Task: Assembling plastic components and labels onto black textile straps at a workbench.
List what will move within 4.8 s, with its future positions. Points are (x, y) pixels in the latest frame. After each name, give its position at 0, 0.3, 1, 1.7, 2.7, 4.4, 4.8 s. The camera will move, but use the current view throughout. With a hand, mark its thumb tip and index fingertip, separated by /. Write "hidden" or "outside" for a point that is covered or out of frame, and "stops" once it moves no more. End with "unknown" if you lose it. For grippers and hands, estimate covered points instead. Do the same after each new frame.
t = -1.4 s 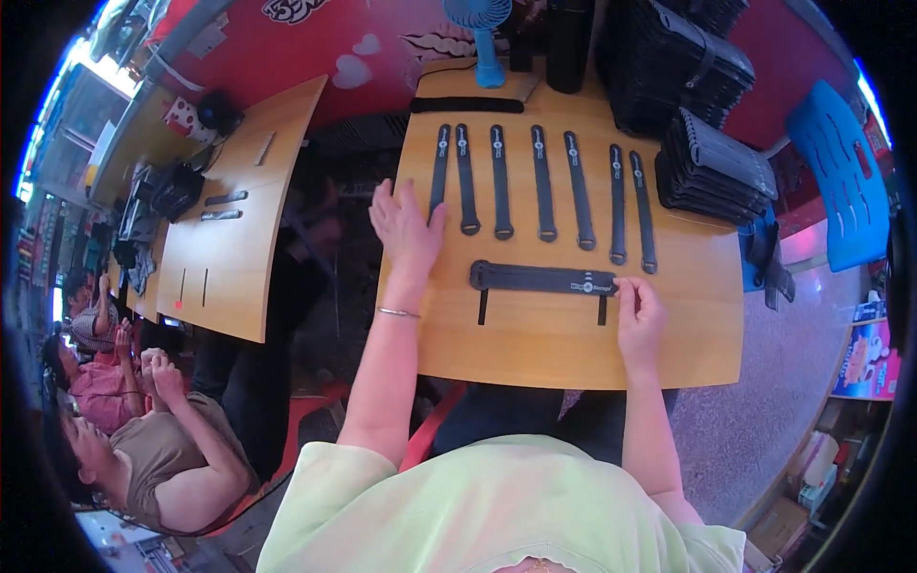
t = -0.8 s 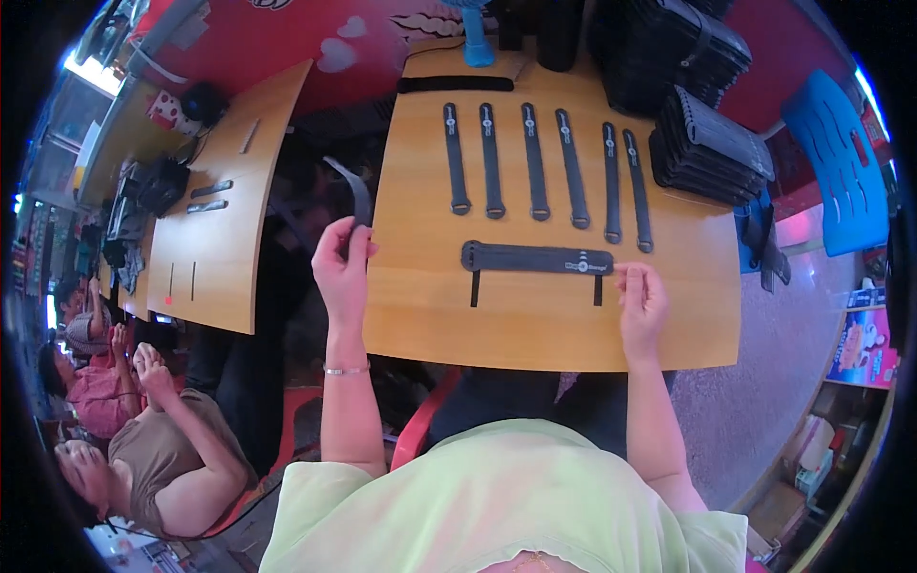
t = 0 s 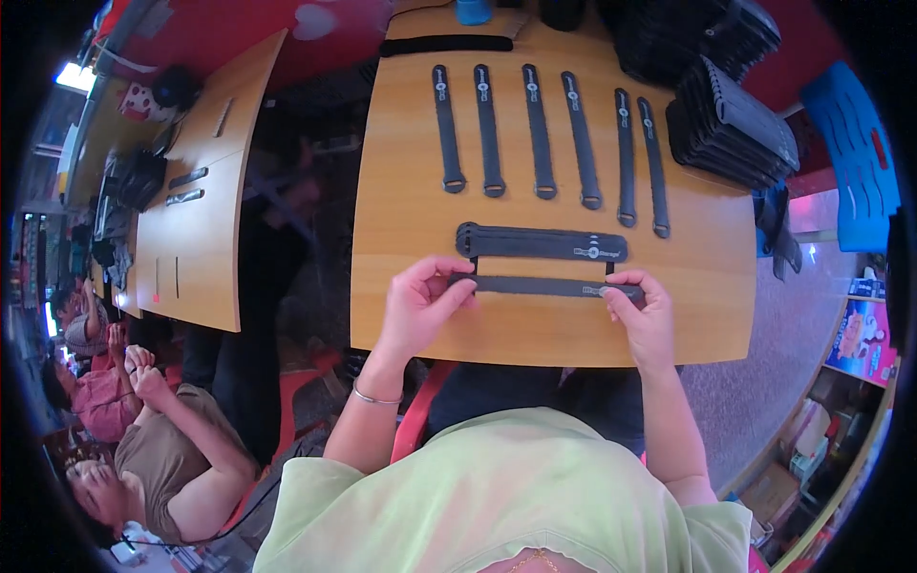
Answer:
black strap with logo: (542, 286) (549, 271) (543, 258) (544, 259) (535, 258) (539, 254) (543, 253)
left hand: (470, 284)/(476, 266) (467, 269)/(469, 254) (459, 253)/(458, 249) (459, 249)/(456, 247) (458, 249)/(454, 246) (457, 249)/(450, 239) (599, 324)/(589, 251)
right hand: (611, 288)/(612, 276) (629, 270)/(630, 258) (628, 261)/(633, 249) (626, 260)/(635, 252) (618, 254)/(632, 254) (625, 250)/(635, 252) (650, 248)/(644, 243)

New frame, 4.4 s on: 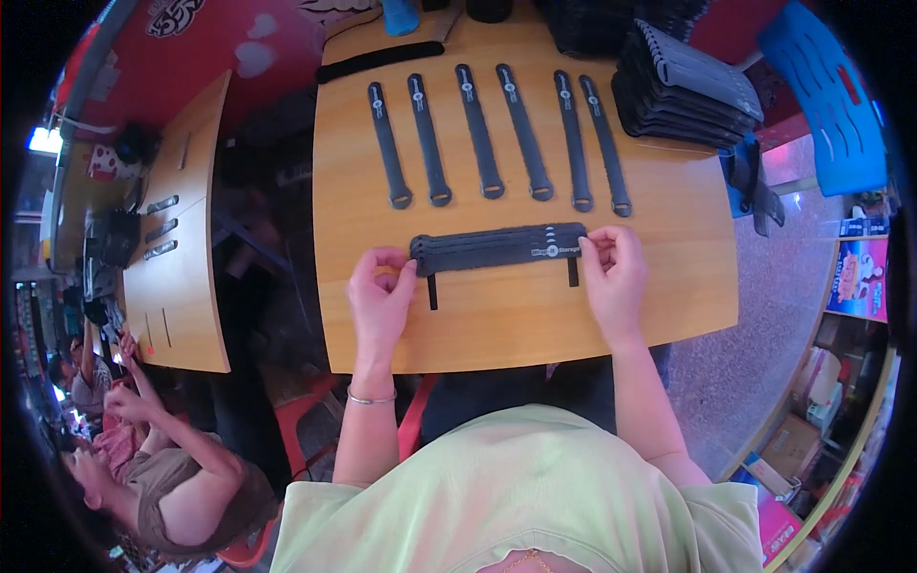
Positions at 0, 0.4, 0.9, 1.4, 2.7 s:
black strap with logo: (387, 146) (387, 146) (387, 146) (312, 185) (497, 275)
left hand: (417, 263)/(408, 255) (570, 317)/(547, 246) (499, 221)/(461, 168) (337, 211)/(313, 208) (425, 287)/(426, 273)
right hand: (588, 237)/(599, 237) (614, 232)/(606, 227) (609, 232)/(605, 227) (600, 233)/(599, 230) (589, 262)/(579, 253)

